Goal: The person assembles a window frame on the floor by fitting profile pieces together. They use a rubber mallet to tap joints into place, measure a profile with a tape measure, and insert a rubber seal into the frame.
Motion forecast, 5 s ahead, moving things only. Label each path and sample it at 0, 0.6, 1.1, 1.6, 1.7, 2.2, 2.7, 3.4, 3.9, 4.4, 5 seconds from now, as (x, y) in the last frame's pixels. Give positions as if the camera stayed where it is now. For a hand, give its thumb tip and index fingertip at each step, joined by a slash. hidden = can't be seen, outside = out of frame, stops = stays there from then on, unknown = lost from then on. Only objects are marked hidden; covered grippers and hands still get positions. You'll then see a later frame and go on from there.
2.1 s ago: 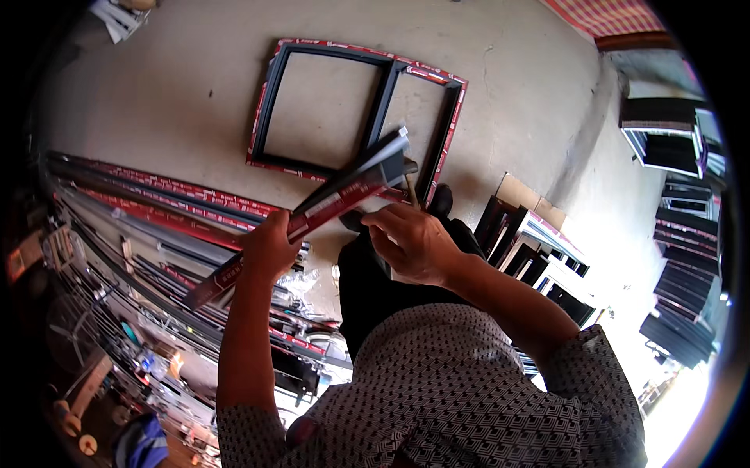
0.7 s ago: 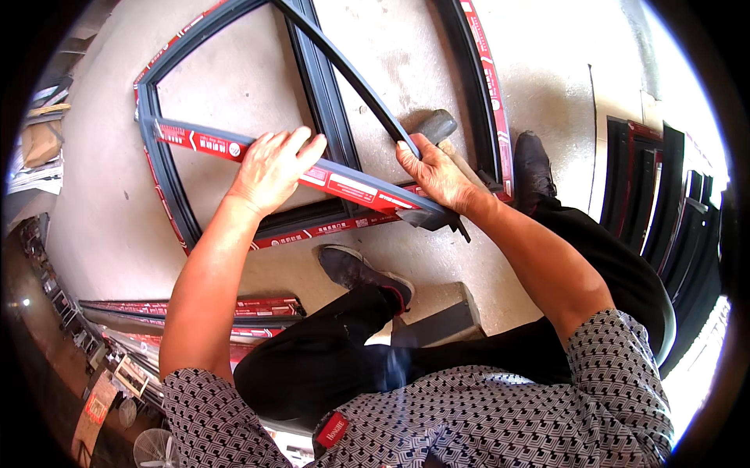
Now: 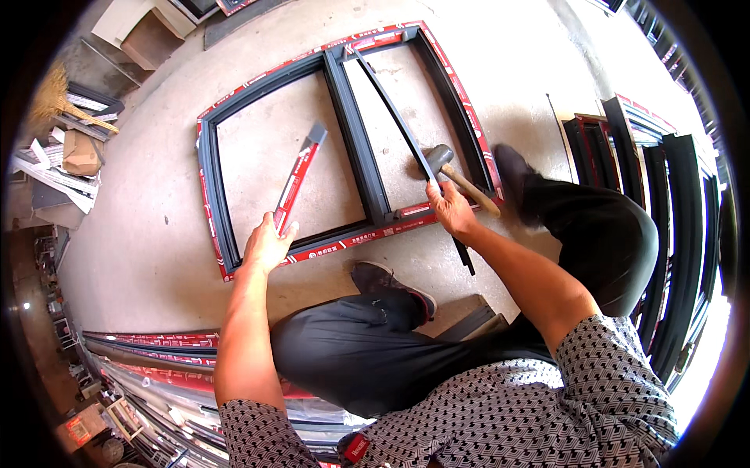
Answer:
gray profile strip with red film: (412, 143) (373, 135) (361, 131) (357, 133) (360, 142) (366, 155) (378, 200) (377, 200) (366, 147) (361, 129) (363, 133)
left hand: (295, 226)/(276, 225) (294, 225)/(280, 232) (305, 224)/(291, 230) (302, 230)/(291, 232) (300, 231)/(285, 229) (372, 212)/(358, 211) (383, 213)/(372, 214) (383, 210)/(371, 216) (386, 217)/(367, 222) (386, 217)/(373, 217) (388, 219)/(374, 219)
right hand: (427, 183)/(435, 189) (381, 163)/(391, 172) (364, 166)/(377, 173) (356, 174)/(372, 176) (355, 172)/(372, 174) (351, 166)/(371, 169) (354, 166)/(368, 164) (355, 180)/(353, 162) (356, 167)/(374, 167) (357, 165)/(377, 162) (349, 122)/(362, 108)

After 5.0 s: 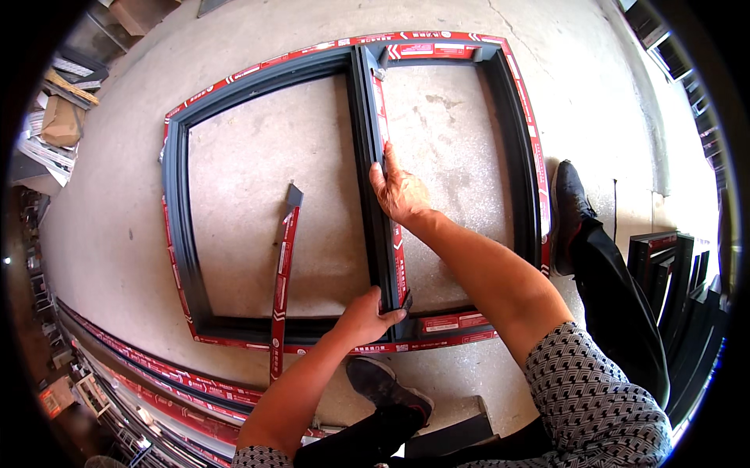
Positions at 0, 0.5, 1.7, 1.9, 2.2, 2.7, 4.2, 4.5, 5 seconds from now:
gray profile strip with red film: (389, 187) (388, 189) (395, 236) (396, 237) (393, 229) (393, 222) (395, 229) (393, 219) (392, 219)
right hand: (374, 168)/(394, 145) (373, 169)/(393, 145) (383, 273)/(398, 268) (384, 274)/(398, 279) (381, 273)/(398, 278) (382, 275)/(400, 280) stops

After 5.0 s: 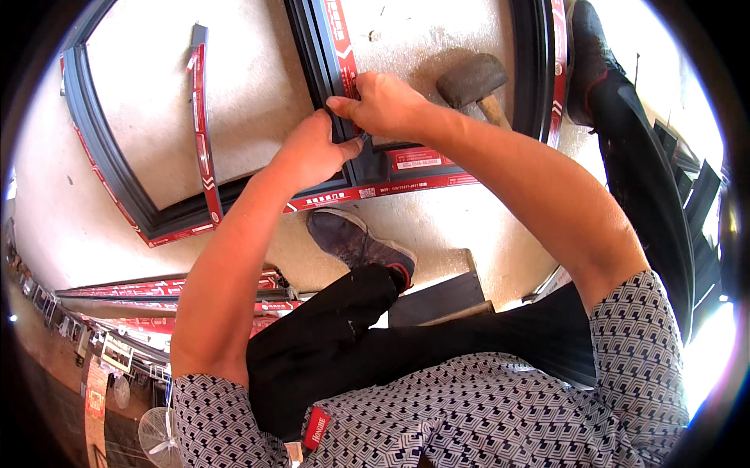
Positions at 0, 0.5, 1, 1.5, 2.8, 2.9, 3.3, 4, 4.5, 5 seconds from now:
rubber mallet with wooden handle: (479, 89) (479, 89) (479, 89) (479, 89) (479, 89) (479, 89) (481, 99) outside outside outside
gray profile strip with red film: (337, 29) (340, 36) (343, 50) (332, 6) (333, 1) (331, 3) outside outside outside outside
left hand: (359, 143)/(340, 128) (365, 146)/(348, 135) (363, 142)/(344, 139) (353, 29)/(291, 37) (352, 53)/(320, 55) (352, 54)/(320, 58) (353, 53)/(318, 58) (352, 55)/(316, 60) stops
right hand: (327, 106)/(363, 108) (327, 103)/(365, 107) (321, 101)/(360, 103) (330, 106)/(362, 119) (345, 109)/(373, 110) (381, 104)/(403, 92) (489, 139)/(505, 131) (375, 17)/(394, 22) (360, 9)/(378, 13) outside

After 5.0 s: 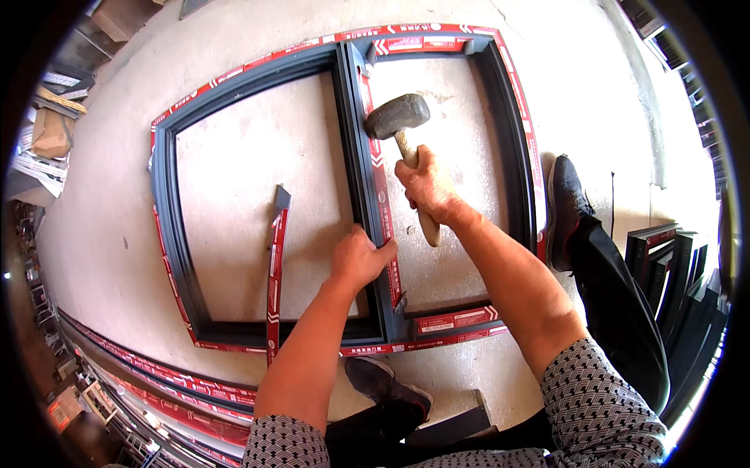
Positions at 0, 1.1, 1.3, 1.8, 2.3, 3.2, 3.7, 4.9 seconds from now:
rubber mallet with wooden handle: (402, 135) (450, 203) (464, 224) (430, 350) (438, 364) (440, 367) (447, 371) (447, 371)
gray profile strip with red film: (275, 278) (275, 278) (275, 278) (275, 278) (275, 278) (275, 278) (275, 278) (269, 300)
gray profile strip with red film: (380, 185) (387, 194) (385, 207) (385, 242) (380, 246) (374, 190) stops
left hand: (395, 244)/(366, 242) (401, 238)/(385, 238) (397, 237)/(382, 236) (392, 249)/(369, 244) (396, 288)/(375, 278) (343, 294)/(330, 295) (310, 354)/(293, 361) (276, 312)/(251, 302)
right hand: (400, 162)/(409, 165) (443, 228)/(449, 235) (457, 251)/(464, 258) (442, 378)/(445, 371) (456, 386)/(459, 376) (438, 386)/(443, 381) outside (486, 377)/(483, 367)

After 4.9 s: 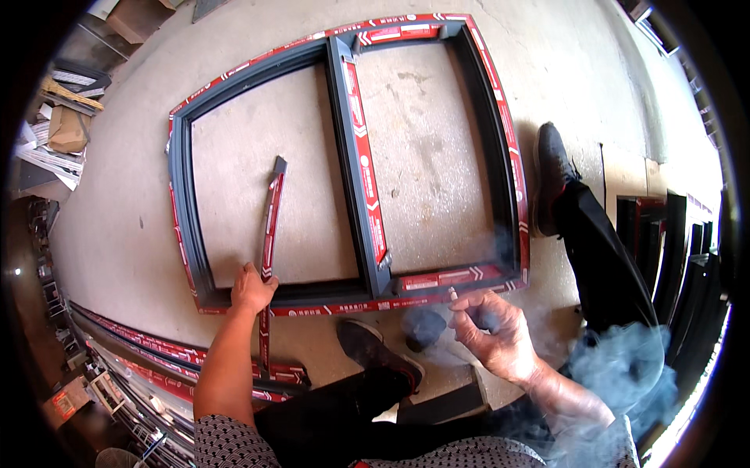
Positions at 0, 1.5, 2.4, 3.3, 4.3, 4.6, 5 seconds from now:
gray profile strip with red film: (267, 263) (326, 115) (324, 105) (325, 106) (322, 191) (274, 209) (271, 232)
left hand: (274, 277)/(252, 269) (350, 111)/(338, 123) (349, 116)/(339, 128) (348, 113)/(337, 127) (316, 94)/(321, 110) (256, 124)/(261, 135) (240, 138)/(246, 147)
right hand: (460, 320)/(456, 309) (480, 72)/(500, 62) (489, 79)/(505, 67) (483, 77)/(500, 63) (505, 62)/(520, 48) unknown

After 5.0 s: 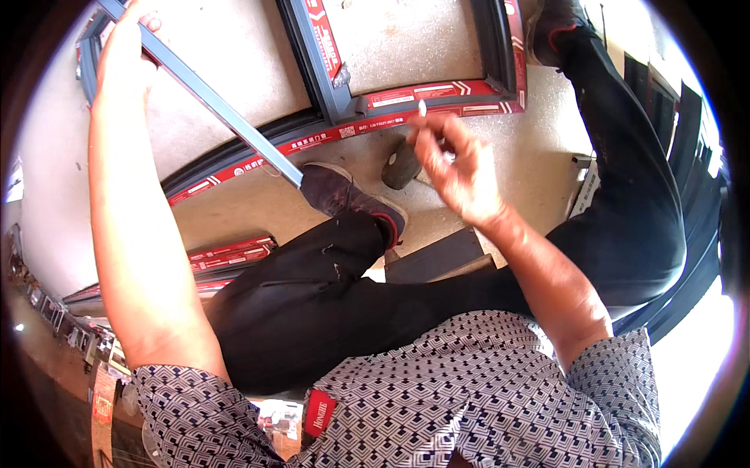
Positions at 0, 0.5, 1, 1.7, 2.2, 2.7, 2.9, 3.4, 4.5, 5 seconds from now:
gray profile strip with red film: (193, 84) (182, 85) (204, 151) (197, 193) (167, 69) (179, 41) (167, 53) hidden hidden hidden
black tape measure with green blade: hidden hidden hidden (644, 378) (644, 378) (643, 355) (644, 349) (702, 302) (619, 64) (589, 53)
lit cigarette: (422, 111) (546, 461) hidden hidden hidden hidden hidden hidden hidden hidden
right hand: (421, 135)/(417, 120) (540, 457)/(539, 465) outside (463, 318)/(475, 289) (627, 348)/(646, 312) (648, 343)/(650, 351) (650, 339)/(653, 344) (696, 271)/(713, 250) unknown

